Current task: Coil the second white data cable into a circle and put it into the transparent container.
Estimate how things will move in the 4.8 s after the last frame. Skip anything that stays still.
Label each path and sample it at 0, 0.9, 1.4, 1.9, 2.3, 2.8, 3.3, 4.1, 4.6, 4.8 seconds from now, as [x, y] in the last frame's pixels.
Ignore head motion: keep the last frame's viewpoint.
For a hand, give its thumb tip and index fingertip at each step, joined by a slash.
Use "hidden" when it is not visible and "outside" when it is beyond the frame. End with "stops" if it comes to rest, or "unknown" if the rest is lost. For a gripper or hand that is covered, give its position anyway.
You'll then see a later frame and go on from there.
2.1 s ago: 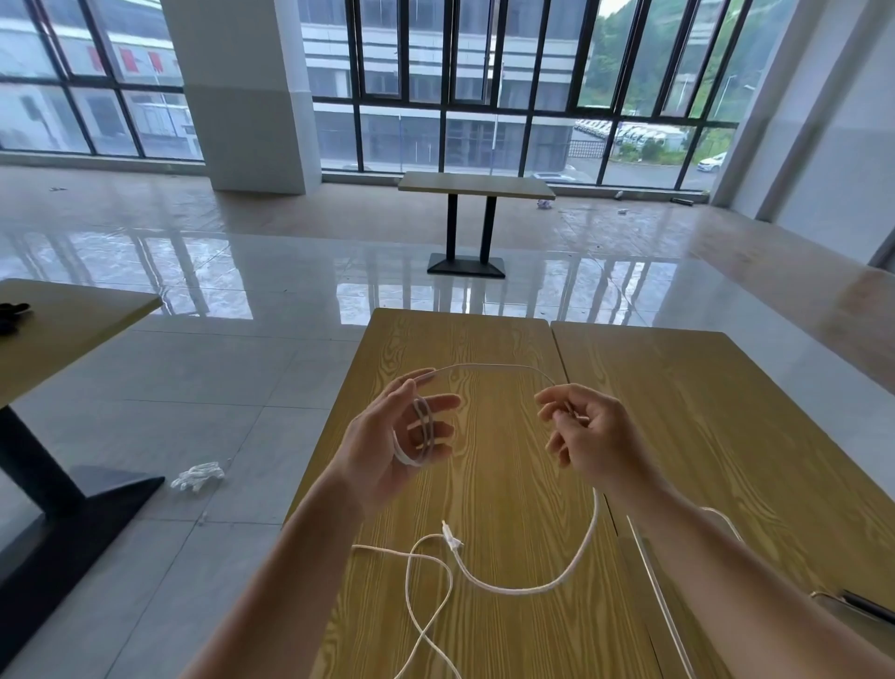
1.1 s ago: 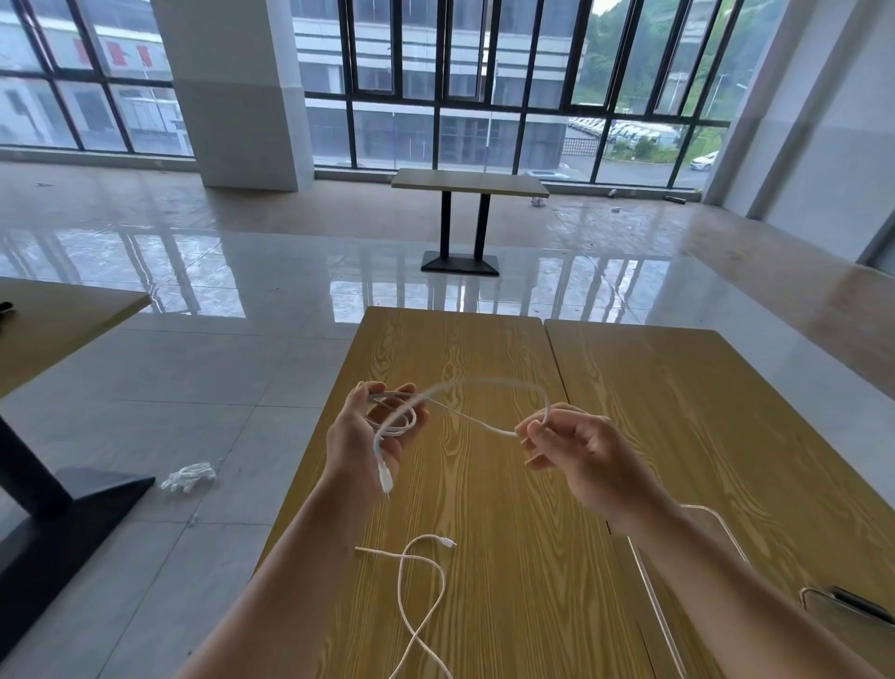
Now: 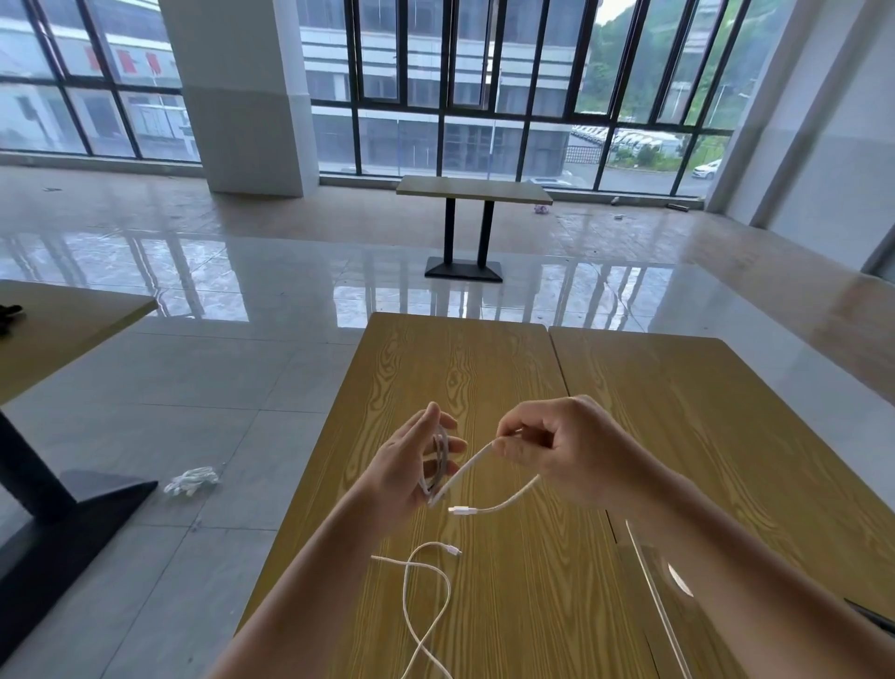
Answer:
white data cable: [441, 469] [469, 510] [435, 455] [423, 434] [414, 443] [446, 486] [457, 465] [465, 443] stops
left hand: [437, 408]/[460, 432] [475, 486]/[481, 478] [417, 416]/[431, 399] [400, 407]/[407, 400] [401, 407]/[406, 414] [465, 440]/[471, 450] [463, 411]/[488, 446] [457, 422]/[476, 398] [469, 415]/[488, 388] [471, 420]/[491, 385]
right hand: [493, 447]/[495, 447] [490, 431]/[509, 443] [529, 435]/[514, 434] [499, 481]/[476, 455] [487, 462]/[485, 477] [514, 386]/[500, 344] [526, 395]/[543, 395] [517, 422]/[510, 413] [497, 443]/[490, 435] [496, 439]/[489, 419]

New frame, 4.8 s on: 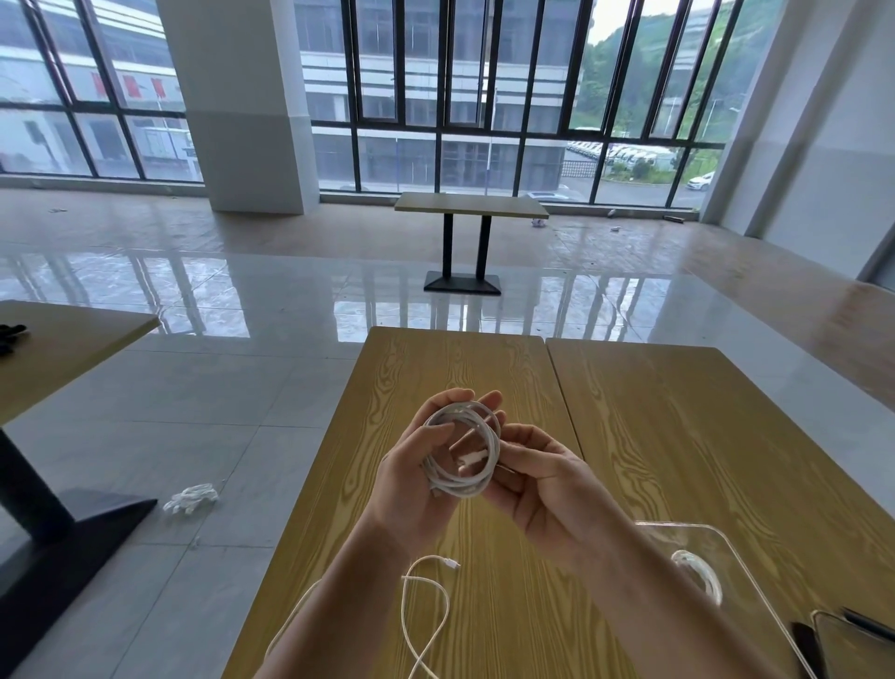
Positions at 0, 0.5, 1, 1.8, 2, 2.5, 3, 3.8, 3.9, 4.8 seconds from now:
white data cable: [461, 449] [461, 450] [476, 457] [474, 452] [480, 447] [492, 454] [487, 459] [487, 463] [493, 454] [575, 491]
left hand: [461, 430]/[481, 395] [451, 438]/[472, 411] [457, 448]/[486, 427] [459, 438]/[480, 414] [455, 420]/[472, 409] [439, 448]/[453, 443] [470, 454]/[465, 465] [470, 448]/[485, 438] [460, 446]/[483, 431] [546, 486]/[560, 474]
right hand: [486, 447]/[480, 428] [496, 446]/[472, 445] [486, 484]/[480, 450] [477, 459]/[483, 439] [489, 452]/[496, 433] [507, 458]/[513, 436] [496, 465]/[505, 441] [496, 468]/[502, 447] [503, 463]/[507, 443] [588, 497]/[582, 482]

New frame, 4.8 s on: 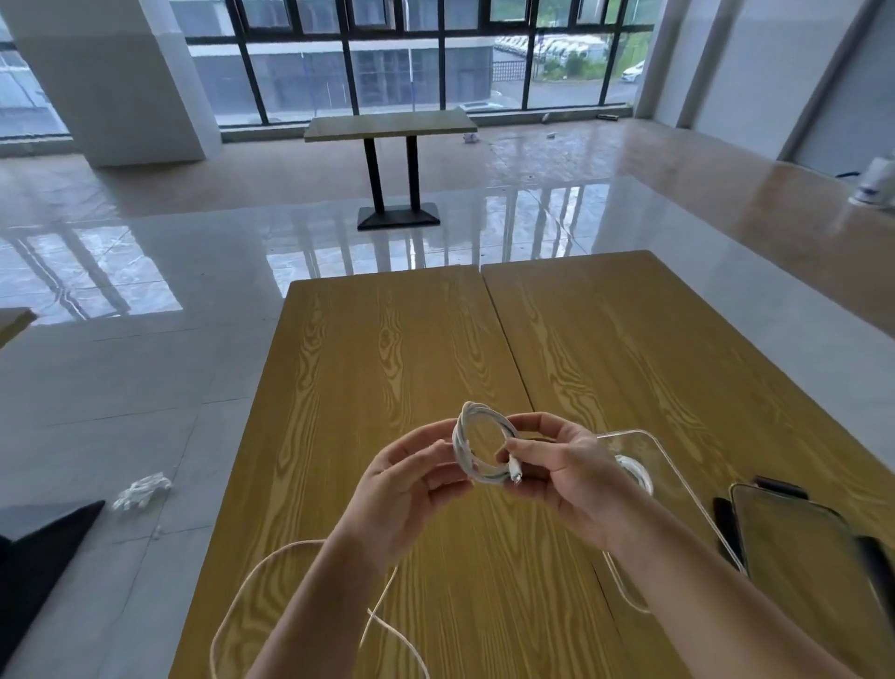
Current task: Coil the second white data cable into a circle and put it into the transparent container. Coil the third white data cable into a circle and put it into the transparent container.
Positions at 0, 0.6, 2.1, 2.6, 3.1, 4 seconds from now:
white data cable: [485, 444] [587, 481] [593, 505] [592, 496] stops
left hand: [452, 445]/[470, 427] [575, 463]/[577, 460] [580, 478]/[595, 477] [583, 469]/[595, 473] [600, 457]/[601, 463] [336, 621]/[356, 618]
right hand: [502, 445]/[496, 429] [621, 481]/[617, 470] [620, 510]/[609, 505] [619, 502]/[609, 499] [648, 501]/[630, 507] [554, 542]/[531, 552]

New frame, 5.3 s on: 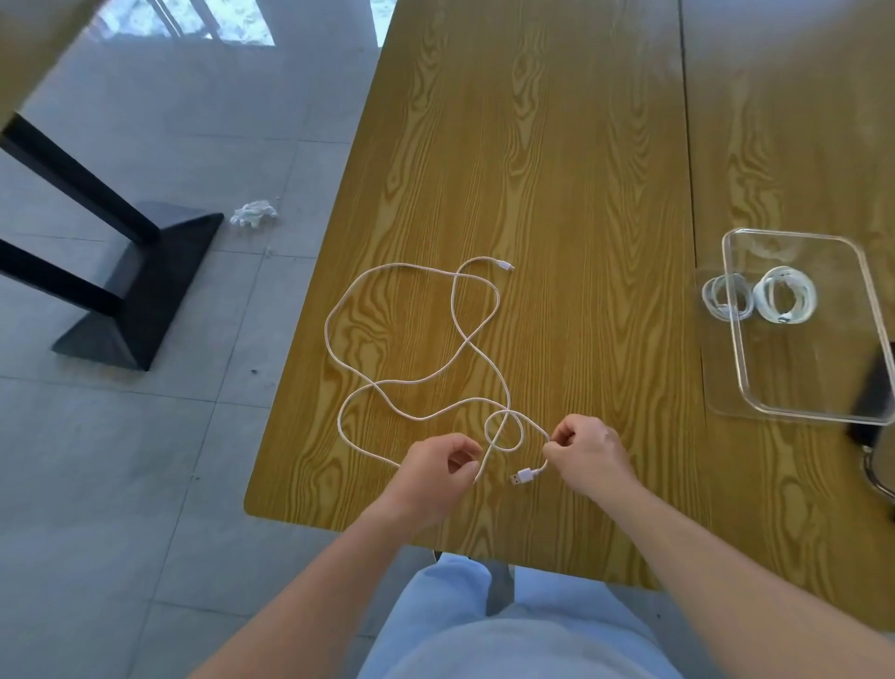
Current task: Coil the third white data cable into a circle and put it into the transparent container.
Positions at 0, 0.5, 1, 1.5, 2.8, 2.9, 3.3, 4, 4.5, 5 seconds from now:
white data cable: [434, 385] [440, 366] [493, 375] [430, 360] [432, 325] [442, 320] [466, 305] [448, 292] [456, 276] [445, 211]
left hand: [474, 460]/[482, 452] [503, 398]/[521, 379] [472, 316]/[487, 305] [412, 248]/[428, 237] [331, 141]/[371, 220] [269, 78]/[331, 168] [274, 4]/[351, 64] [301, 69]/[348, 59] [402, 39]/[456, 85] [418, 48]/[448, 143]
right hand: [554, 447]/[553, 451] [518, 406]/[517, 403] [544, 345]/[513, 329] [434, 346]/[417, 345] [444, 138]/[415, 132] [497, 73]/[462, 51] [514, 95]/[491, 106] [411, 252]/[402, 266] [379, 85]/[357, 96] [434, 61]/[417, 77]

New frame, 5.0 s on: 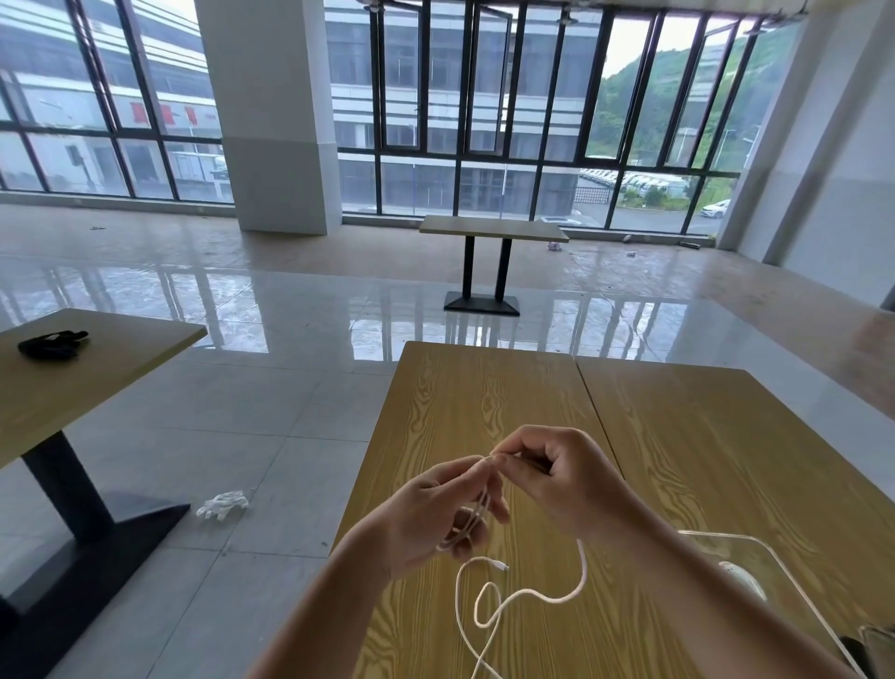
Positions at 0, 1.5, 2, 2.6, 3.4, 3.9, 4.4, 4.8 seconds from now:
white data cable: [473, 525] [467, 457] [474, 474] [457, 426] [444, 458] [469, 433] [478, 457] [460, 444]
left hand: [494, 462]/[504, 500] [455, 388]/[482, 409] [508, 420]/[519, 446] [433, 383]/[465, 381] [402, 380]/[424, 384] [470, 372]/[505, 405] [502, 413]/[497, 441] [454, 394]/[490, 402]
right hand: [494, 460]/[488, 469] [496, 428]/[483, 437] [497, 418]/[490, 424] [513, 428]/[506, 433] [485, 480]/[480, 497] [511, 388]/[496, 401] [514, 401]/[515, 416] [542, 409]/[537, 424]

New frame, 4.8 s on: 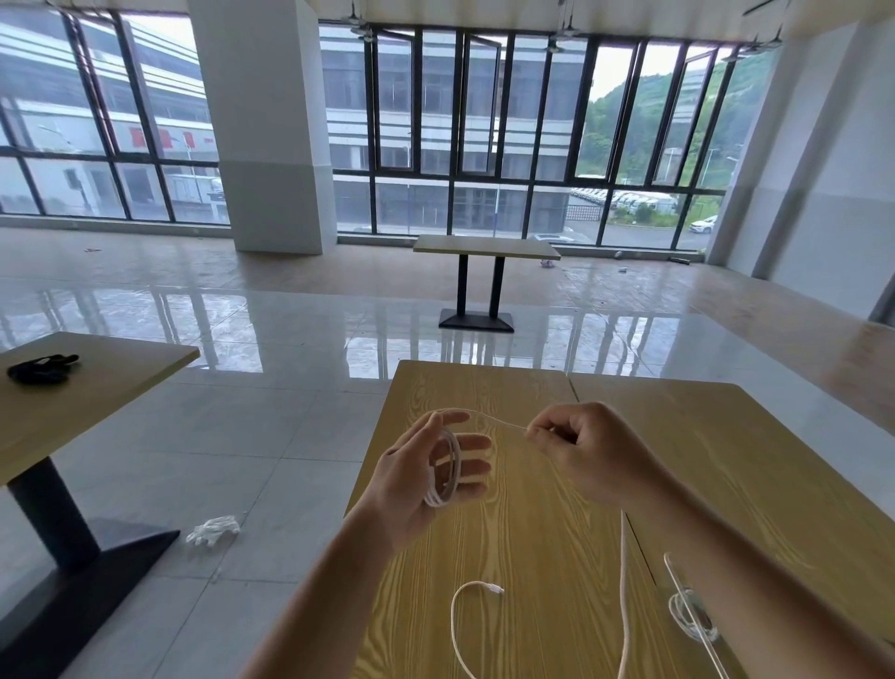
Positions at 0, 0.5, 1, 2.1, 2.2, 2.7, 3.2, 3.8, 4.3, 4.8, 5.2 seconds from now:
white data cable: [447, 468] [446, 463] [436, 456] [472, 500] [467, 491] [464, 453] [415, 447] [463, 453] [474, 480] [470, 457] [459, 450]
left hand: [441, 417]/[477, 424] [429, 406]/[448, 415] [424, 394]/[451, 405] [510, 459]/[519, 480] [493, 446]/[506, 468] [456, 417]/[481, 411] [391, 398]/[408, 394] [456, 394]/[490, 410] [516, 446]/[522, 454] [465, 414]/[493, 421] [441, 409]/[459, 406]
right hand: [529, 431]/[524, 446] [482, 477]/[483, 500] [482, 469]/[476, 491] [502, 447]/[503, 455] [522, 434]/[522, 442] [507, 451]/[511, 473] [493, 489]/[487, 501] [495, 443]/[488, 458] [488, 445]/[499, 445] [521, 433]/[508, 440] [496, 467]/[478, 464]

